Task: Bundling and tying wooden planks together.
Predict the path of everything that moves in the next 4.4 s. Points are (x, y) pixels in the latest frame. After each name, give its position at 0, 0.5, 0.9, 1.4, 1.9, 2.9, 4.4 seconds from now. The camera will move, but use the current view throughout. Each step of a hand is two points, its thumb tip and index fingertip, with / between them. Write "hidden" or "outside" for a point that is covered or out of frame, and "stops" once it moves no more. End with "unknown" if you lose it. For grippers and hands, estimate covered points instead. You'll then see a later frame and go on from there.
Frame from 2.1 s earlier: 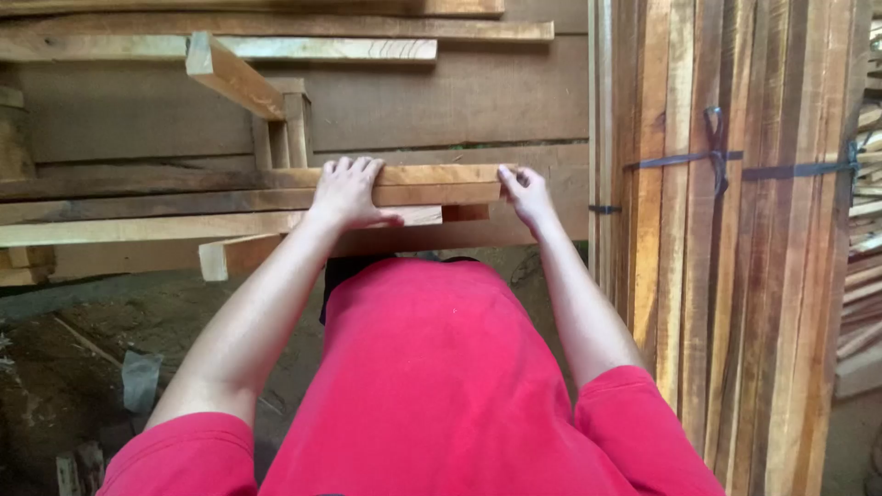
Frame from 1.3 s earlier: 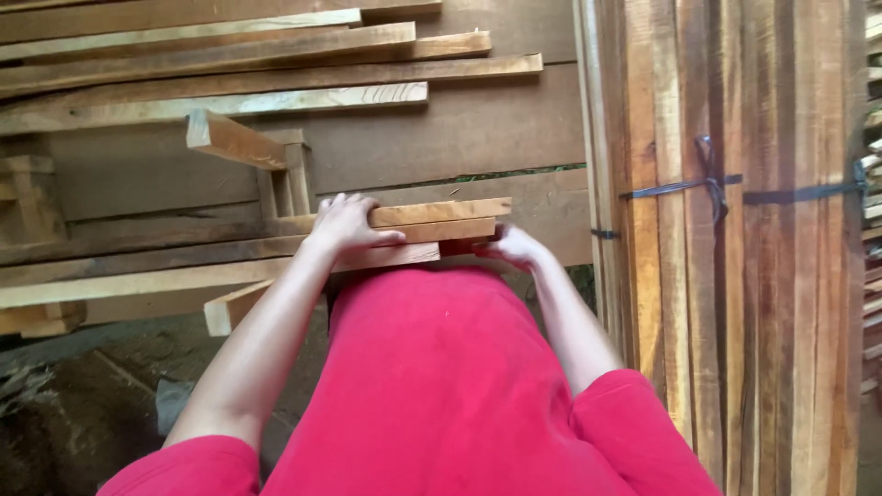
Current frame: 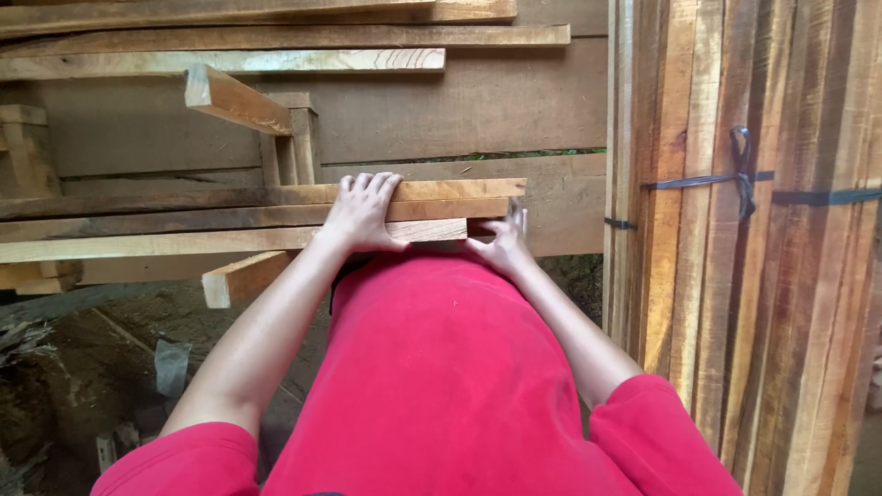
left hand: (403, 248)/(399, 176) (403, 245)/(401, 176) (405, 245)/(402, 174) (410, 242)/(405, 171) (419, 229)/(406, 172) (415, 229)/(401, 172) (413, 221)/(398, 179)
right hand: (464, 248)/(475, 230) (464, 249)/(470, 231) (463, 245)/(470, 230) (471, 238)/(470, 226) (467, 234)/(473, 230) (516, 230)/(520, 228) (501, 207)/(499, 212)

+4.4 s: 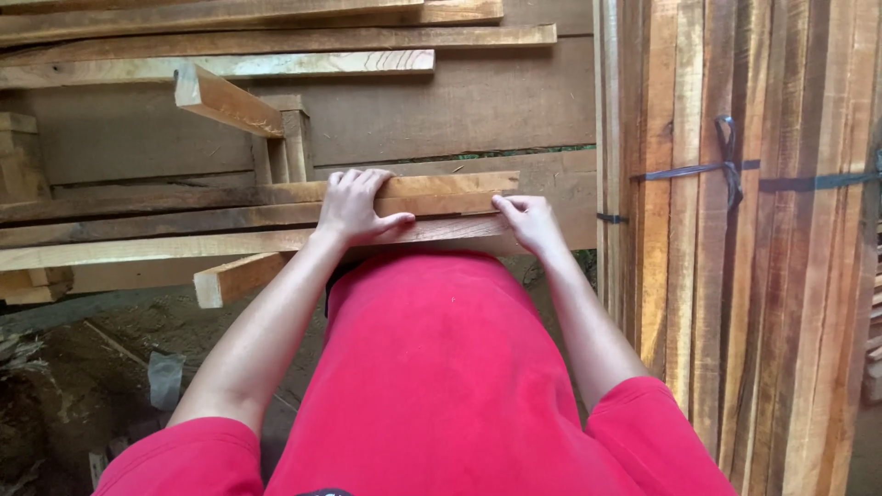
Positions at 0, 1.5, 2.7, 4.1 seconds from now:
stack of long wooden planks: (248, 218) (253, 223) (252, 224) (267, 224)
left hand: (409, 217)/(392, 175) (397, 218)/(397, 188) (403, 222)/(402, 184) (409, 221)/(408, 189)
right hand: (496, 201)/(494, 207) (474, 212)/(470, 221) (463, 221)/(470, 227) (566, 176)/(570, 165)

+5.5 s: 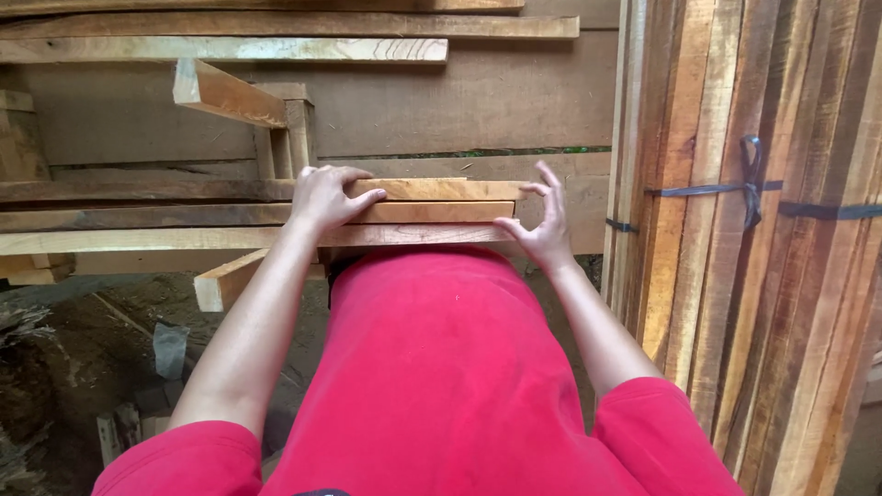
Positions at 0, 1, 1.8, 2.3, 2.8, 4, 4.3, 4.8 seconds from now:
stack of long wooden planks: (248, 215) (257, 207) (260, 206) (267, 203) (265, 204) (266, 205) stops
left hand: (377, 194)/(369, 177) (386, 197)/(372, 168) (385, 215)/(356, 168) (373, 216)/(336, 164) (377, 212)/(335, 165) (373, 213)/(334, 166) (382, 220)/(343, 173) (415, 216)/(381, 168)
right hand: (493, 220)/(520, 188) (522, 163)/(518, 153) (500, 164)/(497, 167) (506, 164)/(484, 155) (488, 194)/(477, 180) (517, 182)/(498, 173) (527, 167)/(503, 161) (545, 153)/(519, 156)

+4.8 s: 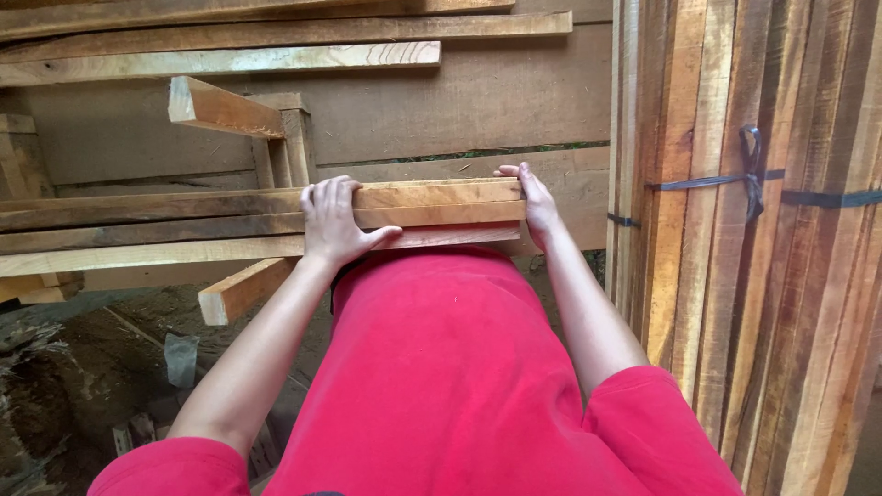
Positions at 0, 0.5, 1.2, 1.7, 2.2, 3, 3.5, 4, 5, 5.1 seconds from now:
left hand: (397, 231)/(361, 185) (396, 225)/(363, 180) (385, 254)/(373, 182) (387, 251)/(373, 184) stops
right hand: (524, 164)/(500, 167) (509, 169)/(490, 163) (505, 174)/(497, 173) (505, 171)/(501, 170) (510, 169)/(501, 164) (519, 164)/(511, 170) (500, 171)/(504, 174) (509, 162)/(503, 176) stops

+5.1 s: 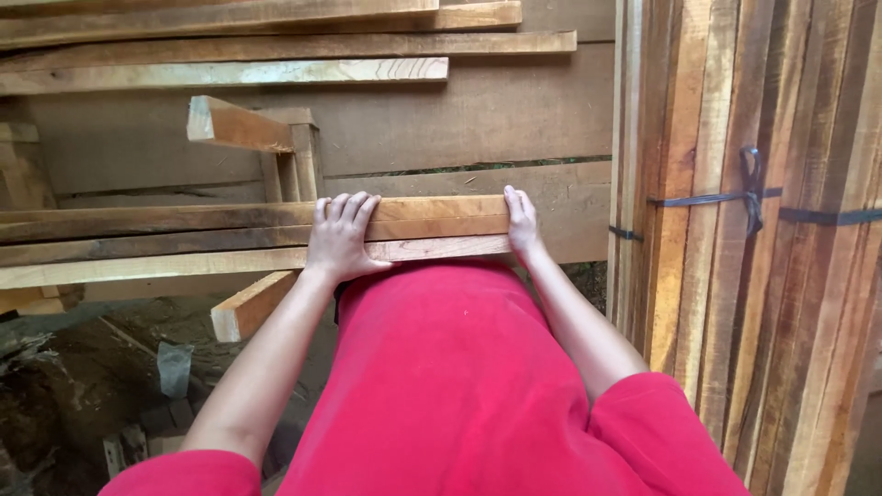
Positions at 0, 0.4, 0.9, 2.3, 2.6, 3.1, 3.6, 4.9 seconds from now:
stack of long wooden planks: (258, 237) (258, 237) (259, 235) (263, 230) (267, 229) (267, 228) (269, 226) (244, 219)
left hand: (391, 264)/(377, 196) (391, 263)/(378, 197) (394, 266)/(378, 194) (394, 260)/(383, 188) (396, 260)/(385, 189) (391, 258)/(384, 187) (394, 256)/(383, 186) (219, 259)/(204, 183)
right hand: (506, 189)/(498, 196) (508, 192)/(500, 202) (504, 189)/(496, 194) (503, 186)/(502, 185) (504, 189)/(503, 188) (504, 191)/(502, 191) (508, 189)/(507, 185) (379, 193)/(382, 193)

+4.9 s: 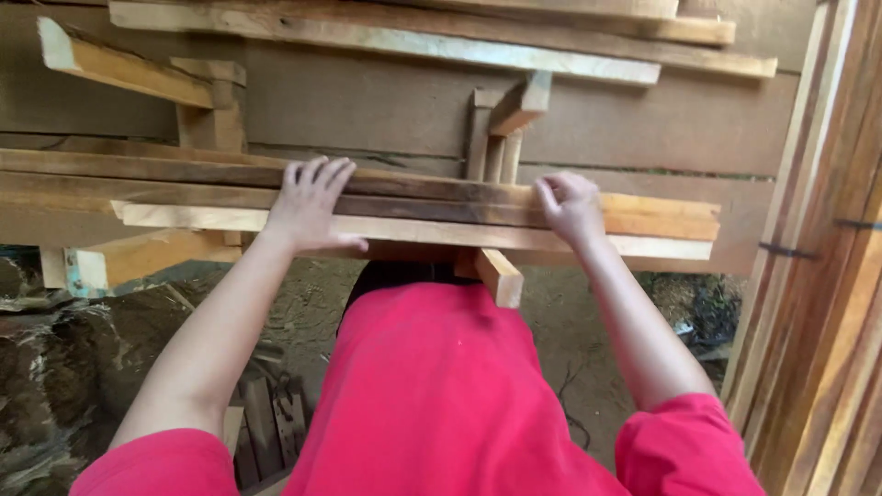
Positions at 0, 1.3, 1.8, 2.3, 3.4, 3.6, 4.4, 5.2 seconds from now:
stack of long wooden planks: (393, 207) (295, 193) (301, 196) (312, 200) (322, 150) (320, 151) (287, 162) (300, 163)
left hand: (363, 249)/(353, 167) (345, 235)/(337, 176) (311, 235)/(314, 256) (305, 186)/(336, 201) (296, 148)/(327, 159) (303, 152)/(327, 157) (280, 165)/(298, 166) (308, 200)/(302, 203)
right hand: (538, 185)/(538, 184) (308, 166)/(345, 177) (325, 200)/(357, 174) (337, 216)/(364, 179) (358, 193)/(340, 127) (354, 200)/(343, 98) (288, 148)/(337, 140) (363, 204)/(327, 119)

